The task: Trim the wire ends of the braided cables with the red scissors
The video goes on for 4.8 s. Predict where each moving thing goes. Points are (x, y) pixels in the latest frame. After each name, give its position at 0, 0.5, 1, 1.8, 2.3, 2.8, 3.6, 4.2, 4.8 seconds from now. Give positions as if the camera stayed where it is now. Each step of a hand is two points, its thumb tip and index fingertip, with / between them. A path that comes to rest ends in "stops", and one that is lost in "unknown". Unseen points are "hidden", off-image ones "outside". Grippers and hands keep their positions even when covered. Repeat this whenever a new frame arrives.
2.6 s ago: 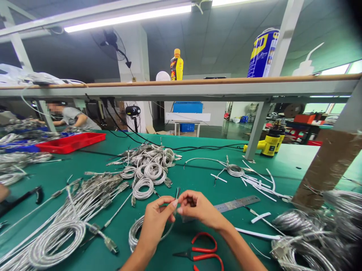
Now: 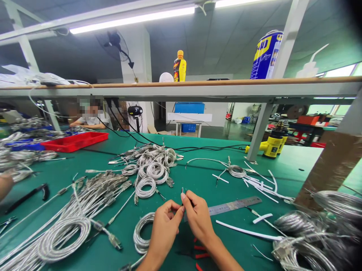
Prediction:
coiled silver braided cable: (145, 232) (147, 233) (147, 232) (147, 232) (146, 231) (142, 232) (138, 233) (137, 233) (136, 235)
left hand: (185, 205)/(183, 214) (187, 210)/(185, 217) (187, 211)/(187, 217) (189, 210)/(188, 217) (182, 200)/(184, 210) (180, 201)/(182, 203) (172, 197)/(172, 193) (170, 191)/(172, 190) (166, 191)/(169, 188)
right hand: (183, 195)/(189, 208) (183, 194)/(188, 207) (184, 193)/(187, 206) (186, 190)/(190, 203) (185, 191)/(175, 199) (178, 194)/(178, 198) (165, 205)/(163, 213) (165, 214)/(166, 218) (161, 222)/(163, 224)

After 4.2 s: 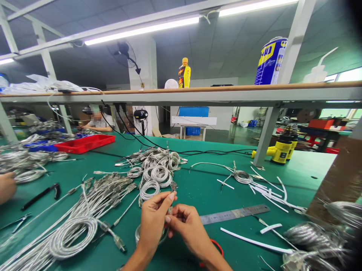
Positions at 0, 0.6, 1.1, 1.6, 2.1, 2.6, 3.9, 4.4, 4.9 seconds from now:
red-handled scissors: (215, 249) (215, 249) (215, 249) (207, 263) (200, 231) (200, 225) (200, 230) (194, 241) (184, 265)
coiled silver braided cable: (141, 236) (140, 238) (140, 238) (142, 239) (144, 237) (145, 238) (140, 217) (109, 209) (109, 209)
left hand: (174, 195)/(176, 194) (170, 194)/(173, 191) (173, 196)/(175, 192) (177, 198)/(179, 195) (181, 201)/(184, 200) (186, 205)/(189, 211) (117, 165)/(119, 164) unknown
right hand: (169, 218)/(170, 222) (165, 225)/(167, 227) (164, 226)/(166, 230) (196, 249)/(193, 241) (204, 230)/(201, 229) (189, 217)/(199, 225) (189, 218)/(203, 231) (185, 236)/(195, 242) outside/(184, 258)

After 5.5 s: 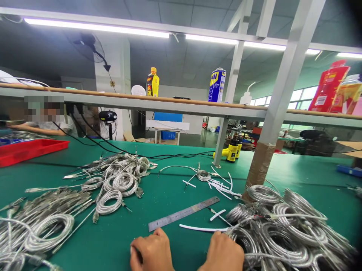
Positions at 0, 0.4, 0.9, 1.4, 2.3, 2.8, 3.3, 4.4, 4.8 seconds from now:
coiled silver braided cable: hidden (216, 207) (108, 207) (64, 248) outside outside (153, 225) outside outside
left hand: (240, 262)/(243, 263) (218, 167)/(228, 174) (119, 181)/(127, 179) (97, 218)/(106, 206) unknown

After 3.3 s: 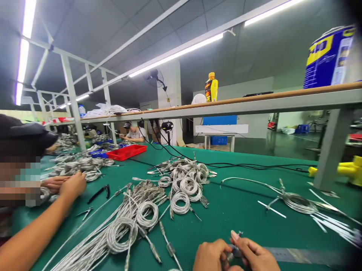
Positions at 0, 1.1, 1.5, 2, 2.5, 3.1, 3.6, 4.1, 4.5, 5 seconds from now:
coiled silver braided cable: (233, 250) outside outside outside outside outside outside stops
left hand: (238, 269)/(235, 255) (233, 252)/(235, 253) (234, 247)/(233, 249) unknown

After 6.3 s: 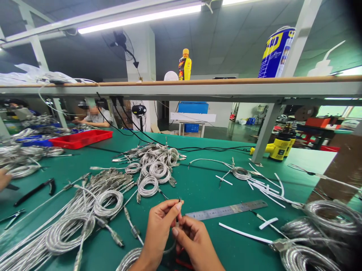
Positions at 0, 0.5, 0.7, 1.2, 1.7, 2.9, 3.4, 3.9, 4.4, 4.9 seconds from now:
left hand: (181, 203)/(183, 203) (181, 204)/(184, 205) (182, 203)/(184, 204) (186, 207)/(184, 211) (190, 212)/(190, 216) (191, 212)/(195, 220) (190, 215)/(197, 221) (184, 207)/(185, 213) (183, 206)/(186, 209) (183, 202)/(185, 207)
right hand: (173, 228)/(175, 232) (172, 232)/(173, 232) (172, 230)/(173, 232) (180, 220)/(176, 220) (189, 207)/(186, 208) (191, 205)/(189, 209) (190, 205)/(189, 211) (180, 218)/(178, 221) (172, 232)/(173, 232) (190, 255)/(184, 259)

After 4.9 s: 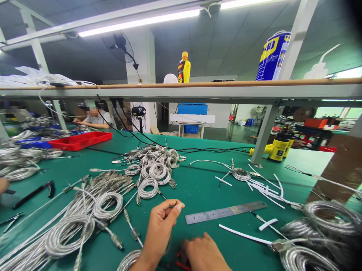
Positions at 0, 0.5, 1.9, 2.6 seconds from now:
red-handled scissors: (183, 263) (196, 224) (199, 229) (196, 241)
right hand: (190, 257)/(184, 261) (187, 221)/(192, 224) (187, 220)/(201, 229) (187, 233)/(196, 240)

